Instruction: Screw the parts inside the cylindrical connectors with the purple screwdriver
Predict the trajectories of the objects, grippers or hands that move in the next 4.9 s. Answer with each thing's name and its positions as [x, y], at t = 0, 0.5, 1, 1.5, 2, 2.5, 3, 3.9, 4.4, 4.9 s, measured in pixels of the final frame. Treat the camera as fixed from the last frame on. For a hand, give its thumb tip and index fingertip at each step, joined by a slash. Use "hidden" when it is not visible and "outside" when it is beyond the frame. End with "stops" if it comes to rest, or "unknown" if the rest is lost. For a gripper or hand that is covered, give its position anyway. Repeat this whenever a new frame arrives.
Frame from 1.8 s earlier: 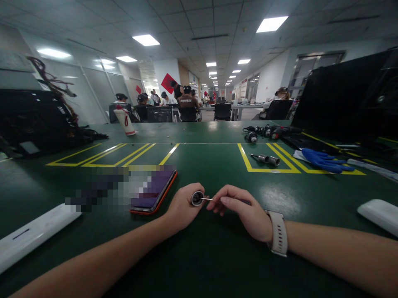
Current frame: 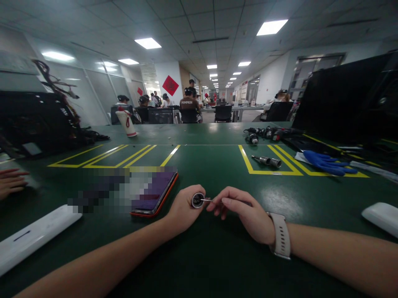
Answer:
purple screwdriver: [220, 201] [220, 200] [221, 201] [223, 201] [233, 205] [236, 210] [224, 204] [236, 211] [234, 218] [238, 218]
cylindrical metal connector: [197, 200] [196, 200] [196, 200] [197, 201] [199, 203] [200, 204] [199, 201] [203, 206] [203, 205] [203, 209]
left hand: [206, 201]/[203, 205] [205, 201]/[202, 205] [205, 201]/[202, 205] [207, 204]/[205, 205] [206, 203]/[205, 207] [208, 204]/[205, 207] [207, 204]/[205, 206] [213, 208]/[208, 209] [208, 208]/[207, 208] [212, 209]/[208, 210]
right hand: [223, 201]/[214, 206] [223, 198]/[214, 204] [221, 200]/[214, 207] [223, 197]/[215, 204] [223, 202]/[216, 208] [225, 203]/[223, 216] [223, 196]/[219, 208] [224, 205]/[226, 220] [222, 213]/[222, 224] [226, 211]/[226, 227]

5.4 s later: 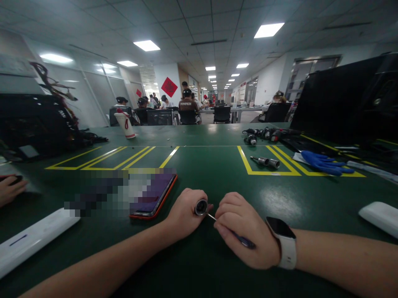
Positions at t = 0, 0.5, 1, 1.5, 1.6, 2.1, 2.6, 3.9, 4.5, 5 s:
purple screwdriver: [233, 233] [232, 212] [230, 225] [237, 210] [236, 214] [234, 205] [237, 208] [234, 204] [233, 203] [232, 207]
right hand: [221, 227]/[218, 237] [220, 212]/[216, 221] [225, 228]/[221, 234] [226, 211]/[224, 213] [227, 214]/[225, 217] [225, 205]/[221, 206] [229, 206]/[224, 207] [226, 201]/[223, 202] [224, 200]/[222, 200] [223, 202]/[220, 203]

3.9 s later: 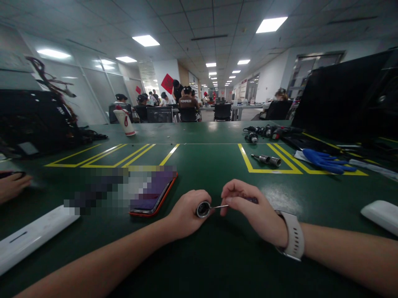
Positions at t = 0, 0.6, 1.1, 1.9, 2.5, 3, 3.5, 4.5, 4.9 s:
purple screwdriver: [235, 203] [234, 201] [233, 205] [232, 181] [219, 220] [238, 165] [285, 149] [258, 156] [246, 158]
cylindrical metal connector: [203, 209] [200, 205] [201, 204] [198, 201] [210, 220] [230, 165] [283, 150] [284, 154] [285, 157]
cylindrical metal connector: [260, 158] [260, 158] [260, 158] [260, 158] [260, 158] [260, 158] [260, 158] [261, 158] [239, 165]
left hand: [211, 211]/[209, 212] [210, 207]/[206, 209] [209, 206]/[206, 209] [214, 207]/[207, 206] [218, 228]/[224, 215] [211, 208]/[208, 174] [213, 213]/[218, 185] [213, 216]/[221, 190] [212, 213]/[219, 190]
right hand: [227, 199]/[224, 200] [225, 198]/[223, 198] [223, 201]/[220, 201] [230, 184]/[227, 183] [213, 236]/[213, 230] [235, 175]/[234, 172] [280, 153]/[281, 146] [262, 159]/[262, 157] [243, 170]/[240, 167]

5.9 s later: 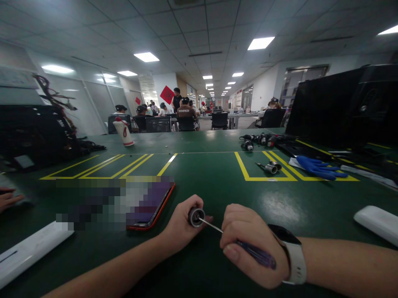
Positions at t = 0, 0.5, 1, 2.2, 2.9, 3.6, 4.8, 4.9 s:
purple screwdriver: [239, 243] [235, 225] [234, 215] [234, 218] [234, 218] [234, 216] stops
left hand: [210, 219]/[200, 217] [203, 223]/[205, 224] [206, 224]/[206, 225] [208, 223]/[205, 225] [209, 223]/[205, 224] stops
right hand: [227, 249]/[224, 255] [218, 219]/[224, 240] [219, 208]/[221, 228] [220, 212]/[222, 228] [222, 212]/[222, 226] [223, 210]/[223, 224] stops

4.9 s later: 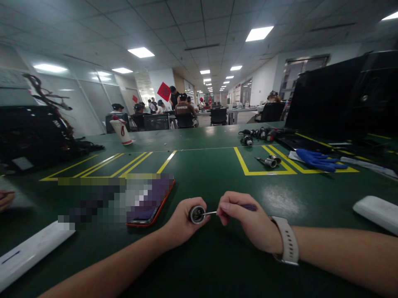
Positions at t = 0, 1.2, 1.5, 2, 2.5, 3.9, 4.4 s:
purple screwdriver: [231, 210] [229, 205] [229, 207] [238, 218] [232, 214] [233, 212] [230, 228]
left hand: [211, 219]/[204, 220] [214, 225]/[207, 218] [215, 225]/[207, 220] [213, 221]/[208, 220] [210, 217]/[203, 220] [208, 213]/[202, 216] [208, 212]/[200, 215]
right hand: [221, 205]/[220, 218] [221, 201]/[220, 211] [220, 203]/[220, 213] [222, 212]/[225, 228] [219, 211]/[221, 226] [221, 207]/[221, 221] [219, 226]/[213, 234]

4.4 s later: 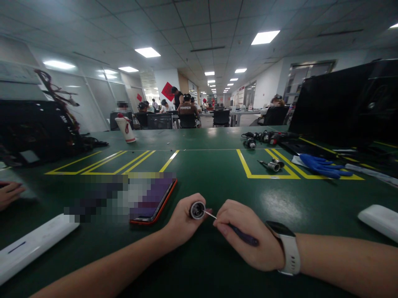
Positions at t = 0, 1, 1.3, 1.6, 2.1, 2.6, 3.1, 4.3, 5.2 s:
purple screwdriver: [234, 229] [239, 233] [222, 227] [214, 234] [229, 188] [263, 160] hidden [266, 152] [236, 221]
cylindrical metal connector: [197, 210] [197, 211] [206, 229] [207, 233] [227, 186] [258, 165] stops
cylindrical metal connector: [273, 167] [273, 167] [273, 167] [273, 167] [273, 167] hidden hidden [268, 155] [202, 204]
left hand: [211, 212]/[203, 215] [213, 212]/[205, 215] [218, 232]/[214, 226] [210, 233]/[212, 229] [212, 219]/[212, 190] [213, 222]/[219, 197] [214, 225]/[221, 201] [214, 223]/[223, 203] [205, 207]/[209, 200]
right hand: [223, 227]/[216, 234] [230, 235]/[223, 240] [217, 241]/[211, 239] [212, 248]/[210, 246] [227, 194]/[225, 192] [256, 166]/[257, 164] [262, 164]/[264, 160] [265, 156]/[261, 150] [227, 227]/[229, 229]

